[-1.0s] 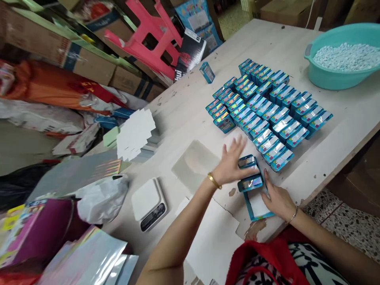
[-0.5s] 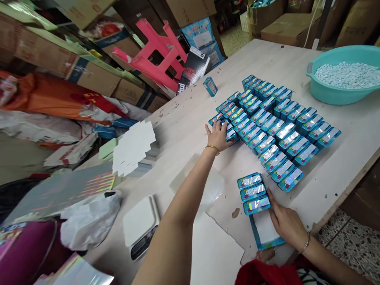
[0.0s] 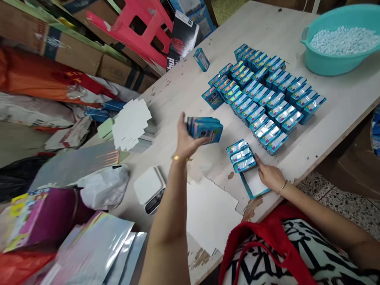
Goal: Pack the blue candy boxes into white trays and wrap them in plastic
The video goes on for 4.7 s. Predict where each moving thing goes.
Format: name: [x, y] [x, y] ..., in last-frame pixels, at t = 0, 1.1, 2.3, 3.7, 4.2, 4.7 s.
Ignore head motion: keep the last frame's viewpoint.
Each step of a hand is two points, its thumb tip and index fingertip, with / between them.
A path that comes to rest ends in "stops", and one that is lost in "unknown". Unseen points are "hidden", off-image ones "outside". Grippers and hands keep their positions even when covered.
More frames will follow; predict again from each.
cardboard tray with blue candy boxes: [246, 170] [248, 168] [241, 177] [250, 164] [242, 187] outside
bunch of three blue candy boxes: hidden [256, 180] [247, 188] [255, 172] [246, 205] outside
clear plastic bag: [199, 162] [199, 162] [194, 156] [262, 173] [271, 174] [244, 192]
right hand: [260, 170]/[255, 154] [270, 185]/[261, 169] [287, 179]/[274, 178] [273, 183]/[268, 177] [273, 192]/[269, 191] [242, 212]/[235, 206]

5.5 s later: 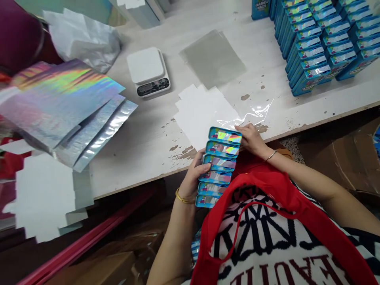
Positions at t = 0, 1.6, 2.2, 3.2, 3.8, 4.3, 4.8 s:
cardboard tray with blue candy boxes: [218, 166] [233, 133] [237, 132] [235, 133] [235, 133] [231, 137] [222, 142]
bunch of three blue candy boxes: [213, 188] [230, 148] [232, 148] [230, 149] [230, 149] [228, 150] [226, 157]
clear plastic bag: [249, 117] [251, 93] [256, 97] [248, 91] [249, 89] [239, 112] [222, 134]
left hand: [210, 164]/[212, 149] [228, 123]/[228, 122] [229, 119]/[230, 119] [232, 96]/[226, 98] [223, 108]/[222, 113] [215, 134]/[215, 140] [216, 177]/[217, 184]
right hand: [238, 134]/[234, 137] [254, 102]/[247, 102] [256, 108]/[248, 107] [260, 103]/[257, 107] [257, 115]/[259, 116] [250, 141]/[250, 142] [249, 165]/[255, 169]

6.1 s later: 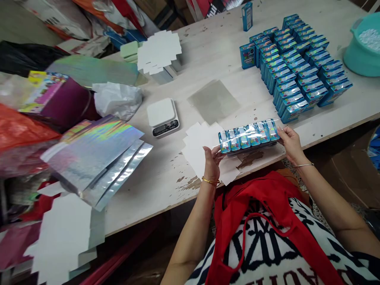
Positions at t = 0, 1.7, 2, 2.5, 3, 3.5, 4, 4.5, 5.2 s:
cardboard tray with blue candy boxes: [249, 136] [179, 217] outside [230, 268] [227, 262] [227, 262] hidden hidden hidden
bunch of three blue candy boxes: [234, 140] outside outside outside outside hidden hidden hidden hidden
clear plastic bag: [249, 135] [189, 199] outside [232, 261] [228, 258] [228, 258] hidden hidden hidden
white and blue foldable tray blank: [203, 150] [203, 150] [203, 150] [203, 150] [203, 150] [203, 150] [203, 150] [216, 151] [223, 158]
left hand: [203, 146]/[226, 146] outside outside outside outside [212, 224]/[205, 215] [227, 182]/[225, 174] [220, 191]/[227, 185] [228, 195]/[230, 184]
right hand: [277, 128]/[283, 137] [157, 230]/[176, 223] outside [214, 282]/[217, 274] outside [182, 280]/[197, 260] [246, 167]/[249, 168] [254, 164]/[247, 151] [252, 168]/[250, 169]

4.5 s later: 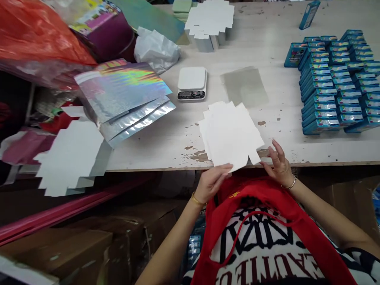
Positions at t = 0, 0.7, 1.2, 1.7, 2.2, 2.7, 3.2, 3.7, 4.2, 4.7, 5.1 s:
white and blue foldable tray blank: [233, 136] [234, 144] [238, 143] [238, 139] [240, 136] [240, 135] [239, 134] [237, 134] [237, 134] [237, 135] [238, 147]
left hand: [226, 174]/[233, 171] [226, 181]/[231, 171] [241, 167]/[238, 170] [243, 164]/[242, 164] [246, 174]/[248, 165] [243, 158]/[245, 153] [247, 173]/[229, 155] [243, 167]/[246, 163] [241, 162]/[246, 155] [242, 164]/[245, 165] [252, 159]/[250, 159]
right hand: [264, 162]/[264, 148] [259, 165]/[256, 166] [262, 164]/[256, 161] [256, 167]/[247, 164] [254, 167]/[246, 163] [254, 169]/[244, 162] [249, 167]/[243, 159] [248, 163]/[246, 162] [251, 161]/[249, 164] [252, 150]/[259, 132] [253, 148]/[243, 138]

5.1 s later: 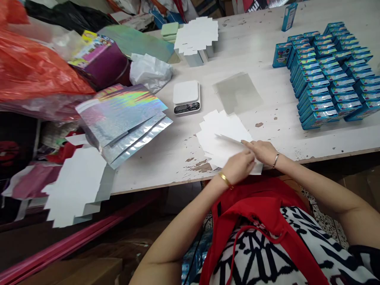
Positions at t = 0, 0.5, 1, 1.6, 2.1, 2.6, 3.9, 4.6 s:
white and blue foldable tray blank: [239, 152] [237, 158] [238, 157] [239, 160] stops
left hand: [254, 162]/[252, 162] [232, 150]/[231, 144] [229, 146]/[230, 145] [230, 148]/[232, 147] [230, 147]/[233, 145] [228, 145]/[231, 147] [227, 150]/[230, 150] [231, 149]/[232, 147]
right hand: [253, 150]/[242, 141] [246, 155]/[245, 144] [253, 149]/[251, 148] [254, 147]/[251, 148] [258, 148]/[253, 146] [256, 146]/[251, 146] [256, 144]/[249, 145] [254, 145]/[248, 145]

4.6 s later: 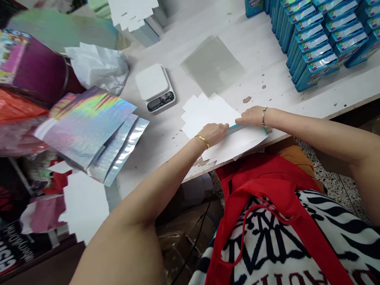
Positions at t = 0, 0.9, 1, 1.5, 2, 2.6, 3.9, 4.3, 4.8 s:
white and blue foldable tray blank: [237, 141] [240, 127] [241, 128] [242, 127] [241, 126] [241, 127] [260, 120] [261, 118] [261, 115]
left hand: [223, 133]/[224, 131] [234, 143]/[234, 145] [234, 138]/[233, 138] [239, 142]/[236, 140] [238, 140]/[232, 142] [234, 138]/[236, 137] [265, 141]/[260, 142] [260, 134]/[266, 130] [262, 133]/[266, 122]
right hand: [246, 123]/[241, 124] [249, 112]/[240, 107] [243, 114]/[233, 101] [256, 129]/[251, 127] [254, 133]/[258, 129] [254, 135]/[258, 132] [277, 142]/[269, 142] [274, 145]/[267, 141] [268, 144]/[265, 138]

